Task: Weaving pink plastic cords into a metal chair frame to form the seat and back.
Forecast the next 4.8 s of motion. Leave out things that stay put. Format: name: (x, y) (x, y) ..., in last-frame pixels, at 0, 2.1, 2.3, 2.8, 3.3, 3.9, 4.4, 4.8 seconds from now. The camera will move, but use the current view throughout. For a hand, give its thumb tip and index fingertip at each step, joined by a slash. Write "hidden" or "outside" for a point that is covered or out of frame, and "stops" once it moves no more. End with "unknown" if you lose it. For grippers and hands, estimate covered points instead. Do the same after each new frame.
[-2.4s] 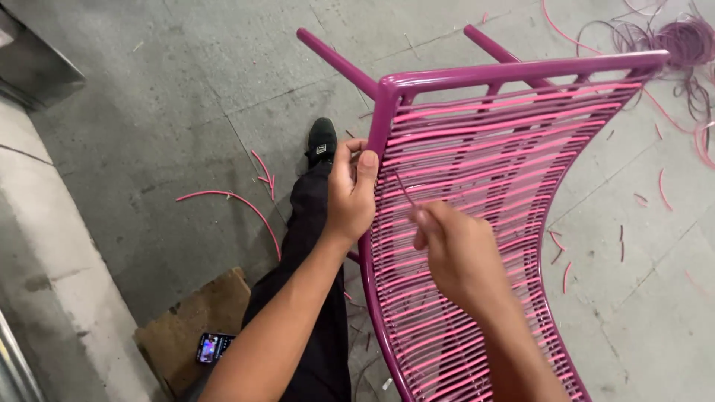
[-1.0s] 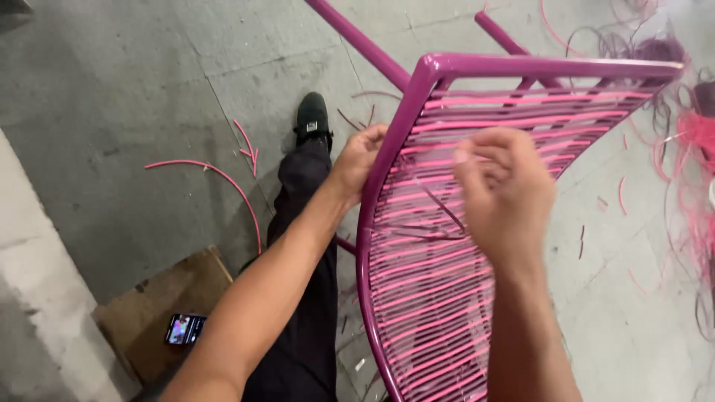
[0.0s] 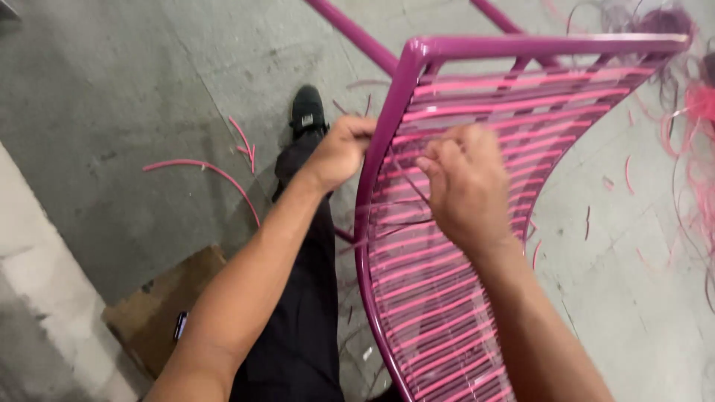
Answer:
magenta metal chair with pink woven cords: (452, 207) (465, 213) (471, 214) (463, 198) (450, 204) (451, 207) (459, 206) (475, 214)
purple plastic weaving cord: (411, 184) (446, 153) (436, 160) (404, 156) (410, 148) (389, 143) (423, 195) (436, 203)
left hand: (381, 146)/(398, 135) (391, 129)/(381, 117) (392, 130)/(381, 118) (378, 130)/(372, 108) (373, 131)/(366, 109) (373, 131)/(374, 116) (381, 130)/(391, 116) (393, 133)/(418, 129)
right hand: (425, 159)/(434, 158) (655, 306)/(657, 301) (495, 190)/(495, 173) (418, 177)/(406, 164) (402, 138)/(400, 129) (394, 135)/(413, 108) (447, 152)/(471, 131) (461, 200)/(465, 196)

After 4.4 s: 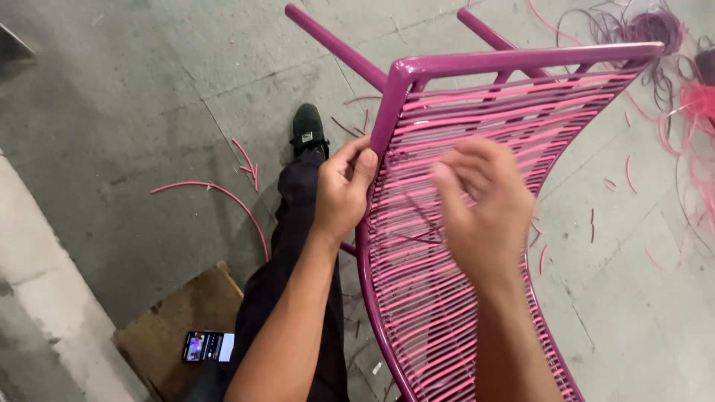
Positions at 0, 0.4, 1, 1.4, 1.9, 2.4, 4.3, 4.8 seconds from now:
magenta metal chair with pink woven cords: (452, 218) (468, 225) (481, 222) (474, 223) (471, 226) (478, 234) (477, 229) (465, 241)
purple plastic weaving cord: (418, 210) (430, 216) (412, 191) (412, 185) (413, 198) (428, 180) hidden hidden
left hand: (373, 152)/(383, 139) (385, 154)/(408, 149) (380, 154)/(411, 148) (375, 153)/(400, 141) (374, 151)/(387, 143) (374, 163)/(392, 160) (366, 134)/(366, 121) (359, 133)/(356, 119)
right hand: (434, 169)/(454, 149) (453, 212)/(457, 209) (435, 165)/(448, 151) (431, 159)/(435, 156) (428, 175)/(437, 186) (446, 223)/(451, 235) unknown

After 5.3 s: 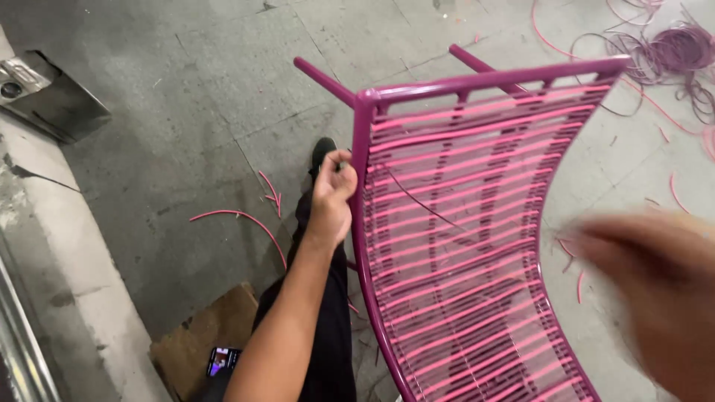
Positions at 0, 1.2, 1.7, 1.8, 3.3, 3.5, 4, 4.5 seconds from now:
magenta metal chair with pink woven cords: (458, 240) (414, 222) (414, 222) (413, 221) (426, 234) stops
purple plastic weaving cord: (441, 218) (431, 147) (424, 150) (427, 150) (455, 207) (501, 225) (498, 252) (508, 234)
left hand: (352, 170)/(350, 155) (333, 174)/(340, 161) (334, 173)/(342, 160) (334, 172)/(343, 159) (339, 156)/(352, 171) (338, 157)/(351, 170) (338, 156)/(352, 167) (292, 147)/(300, 151)
right hand: (584, 246)/(590, 236) (358, 170)/(371, 192) (357, 181)/(365, 192) (358, 180)/(367, 190) (545, 256)/(545, 248) unknown

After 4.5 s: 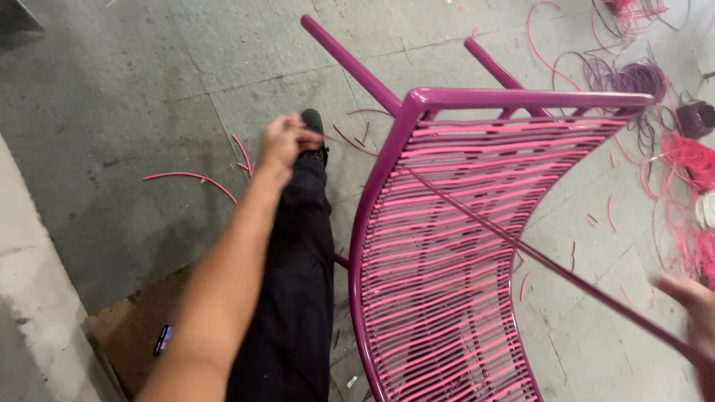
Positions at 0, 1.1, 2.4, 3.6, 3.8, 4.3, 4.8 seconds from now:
magenta metal chair with pink woven cords: (447, 240) (447, 240) (460, 230) (467, 239) (466, 238) (483, 232) (479, 238)
purple plastic weaving cord: (525, 248) (400, 184) (354, 139) (388, 181) (385, 177) (398, 179) (421, 163)
left hand: (297, 116)/(305, 122) (359, 169)/(374, 150) (348, 130)/(339, 141) (398, 174)/(410, 161) (400, 150)/(404, 137) (401, 164)/(418, 130) (373, 143)/(372, 130)
right hand: (679, 302)/(665, 284) (415, 186)/(417, 197) (396, 173)/(450, 76) (406, 275)/(406, 265) (408, 272)/(408, 261) (443, 187)/(448, 172) (434, 169)/(447, 167)

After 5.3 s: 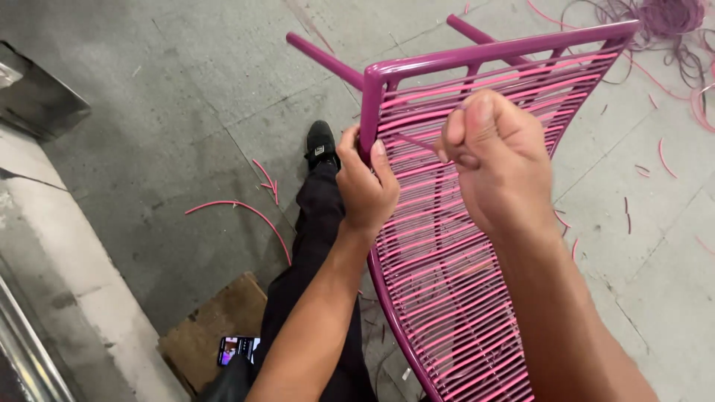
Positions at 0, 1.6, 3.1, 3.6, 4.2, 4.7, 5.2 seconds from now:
magenta metal chair with pink woven cords: (469, 218) (465, 233) (487, 216) (490, 224) (493, 213) (478, 226) (485, 235)
purple plastic weaving cord: (416, 142) (423, 155) (442, 168) (479, 170) (483, 175) (545, 226) hidden
left hand: (379, 142)/(358, 123) (386, 136)/(372, 108) (378, 77)/(383, 78) (371, 107)/(382, 104) (387, 105)/(401, 98) (380, 103)/(392, 99) (364, 102)/(385, 94)
right hand: (488, 97)/(466, 132) (685, 319)/(677, 303) (400, 187)/(401, 178) (406, 187)/(405, 182) (415, 125)/(430, 124) (655, 320)/(654, 302) unknown

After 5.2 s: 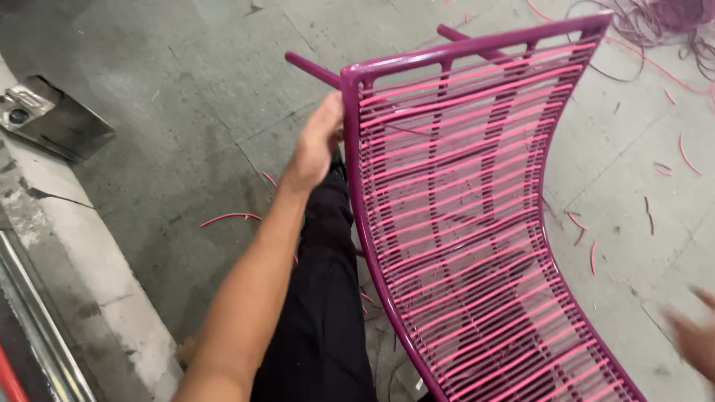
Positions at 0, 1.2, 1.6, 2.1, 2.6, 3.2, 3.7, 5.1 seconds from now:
magenta metal chair with pink woven cords: (460, 218) (426, 186) (423, 179) (413, 179) (412, 182) (441, 203) (463, 210) (469, 198)
purple plastic weaving cord: hidden (415, 173) (361, 126) (362, 121) (359, 122) (391, 133) (333, 180) (323, 173)
left hand: (340, 108)/(359, 99) (365, 130)/(344, 94) (364, 130)/(349, 93) (362, 128)/(343, 93) (344, 132)/(353, 97) (352, 113)/(357, 114) (389, 102)/(392, 104) (383, 103)/(395, 97)

